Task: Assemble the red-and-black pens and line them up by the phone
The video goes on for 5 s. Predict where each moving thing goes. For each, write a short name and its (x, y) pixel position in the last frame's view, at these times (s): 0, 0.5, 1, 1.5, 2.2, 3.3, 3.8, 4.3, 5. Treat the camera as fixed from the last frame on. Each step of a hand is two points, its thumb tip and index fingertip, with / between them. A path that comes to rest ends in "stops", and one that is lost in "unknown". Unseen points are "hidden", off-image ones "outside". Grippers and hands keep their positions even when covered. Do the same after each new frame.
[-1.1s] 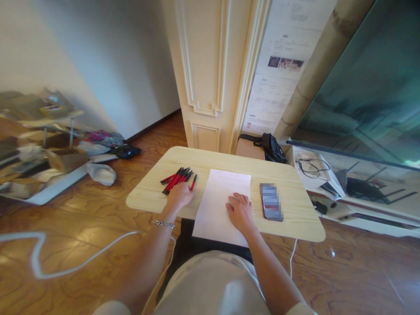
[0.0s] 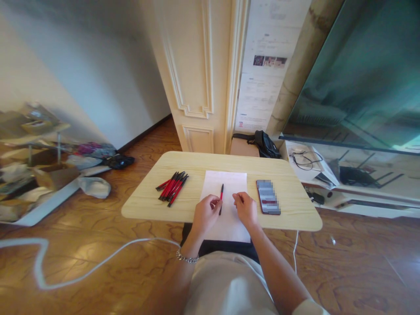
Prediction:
red pen barrel with black clicker: (221, 198) (221, 197) (221, 194) (224, 202) (224, 213) (226, 218) stops
left hand: (221, 201)/(221, 202) (224, 196)/(218, 197) (223, 195)/(219, 198) (229, 203)/(229, 201) (228, 201)/(229, 208) (231, 203)/(233, 205) stops
right hand: (236, 195)/(235, 200) (237, 192)/(235, 197) (236, 194)/(232, 192) (230, 186)/(226, 189) (231, 185)/(224, 189) (228, 188)/(227, 191) stops

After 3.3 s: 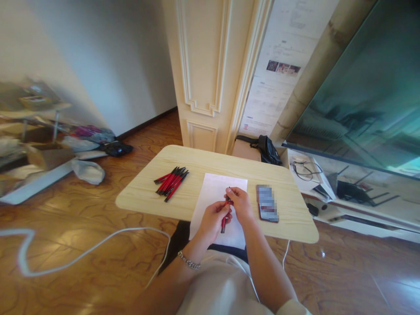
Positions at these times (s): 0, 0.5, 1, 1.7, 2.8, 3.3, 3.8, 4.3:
red pen barrel with black clicker: (224, 220) (223, 220) (222, 220) (222, 222) (221, 223) (220, 224) (217, 225) (208, 221)
black pen grip tip: hidden hidden hidden hidden hidden (226, 199) (230, 185) (216, 188)
thin ink refill: hidden hidden hidden hidden hidden hidden (224, 199) (210, 196)
left hand: (231, 206)/(232, 207) (230, 206)/(231, 206) (229, 206)/(230, 207) (229, 207)/(231, 207) (229, 208)/(230, 207) (228, 208)/(230, 204) (224, 211)/(226, 207) (212, 207)/(214, 203)
right hand: (229, 190)/(226, 192) (229, 189)/(225, 190) (230, 189)/(225, 190) (228, 191)/(226, 192) (227, 192)/(225, 193) (228, 191)/(225, 189) (232, 180)/(229, 182) (214, 189)/(216, 191)

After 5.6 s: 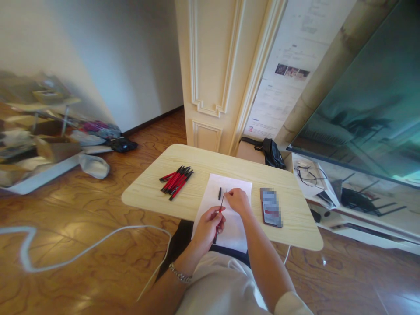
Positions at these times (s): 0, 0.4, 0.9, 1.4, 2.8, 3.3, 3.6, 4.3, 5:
red pen barrel with black clicker: (217, 226) (217, 225) (219, 229) (219, 227) (222, 223) (222, 225) (222, 229) (223, 227) (229, 220)
thin ink refill: (222, 201) (221, 201) (223, 202) (231, 193) stops
left hand: (224, 213)/(225, 209) (223, 212)/(224, 208) (225, 214)/(227, 210) (226, 215)/(228, 210) (228, 208)/(224, 209) (229, 209)/(225, 211) (228, 210)/(225, 212) (226, 209)/(227, 209) (228, 204)/(228, 202)
right hand: (226, 192)/(228, 198) (225, 194)/(227, 198) (225, 205)/(223, 207) (232, 191)/(231, 195) (228, 205)/(223, 208) (228, 205)/(224, 207) (229, 206)/(226, 203) (235, 196)/(232, 194) (230, 216)/(229, 217)

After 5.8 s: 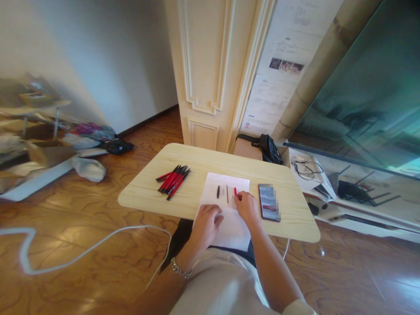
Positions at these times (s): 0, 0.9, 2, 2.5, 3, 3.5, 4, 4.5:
red pen barrel with black clicker: (236, 194) (238, 196) (236, 192) (223, 203) (221, 204) (223, 205) stops
left hand: (222, 217)/(225, 213) (230, 217)/(231, 214) (228, 210)/(229, 207) (224, 205)/(227, 201) (224, 207)/(225, 205) (225, 208)/(226, 205) stops
right hand: (237, 196)/(237, 198) (247, 198)/(245, 197) (239, 192)/(236, 193) (227, 206)/(222, 207) (235, 194)/(233, 193) (234, 193)/(232, 191) (232, 198)/(228, 196) (235, 195)/(231, 192)

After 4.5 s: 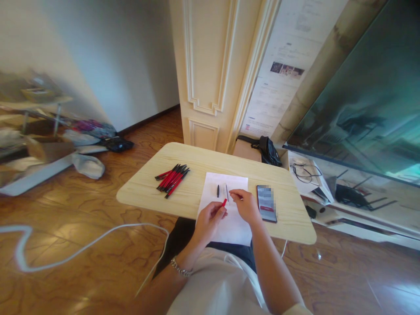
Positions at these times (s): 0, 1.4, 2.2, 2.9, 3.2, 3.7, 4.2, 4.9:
thin ink refill: (227, 192) (234, 185) (228, 194) (226, 195) stops
right hand: (233, 195)/(229, 193) (234, 186)/(232, 184) (228, 194)/(225, 198) (225, 199)/(226, 202) (227, 192)/(226, 193) (227, 188)/(226, 189) (234, 182)/(232, 181) (227, 189)/(225, 190)

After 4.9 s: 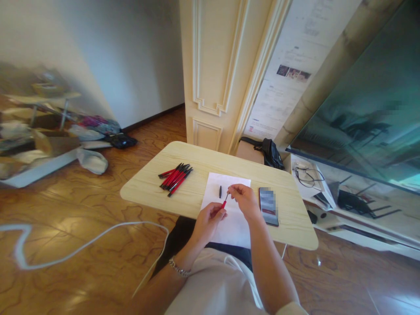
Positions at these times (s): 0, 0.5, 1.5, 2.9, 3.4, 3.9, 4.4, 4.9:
red pen barrel with black clicker: (222, 207) (219, 205) (222, 207) (220, 217) (220, 207) (222, 213) stops
black pen grip tip: (220, 192) (220, 191) (235, 180) (228, 196) (228, 195) (229, 199) (228, 199) (227, 203)
right hand: (230, 190)/(228, 191) (221, 189)/(224, 191) (237, 179)/(235, 178) (229, 197)/(227, 196) (225, 197)/(229, 204) (234, 191)/(227, 191) (233, 192)/(227, 192) (230, 194)/(227, 198)

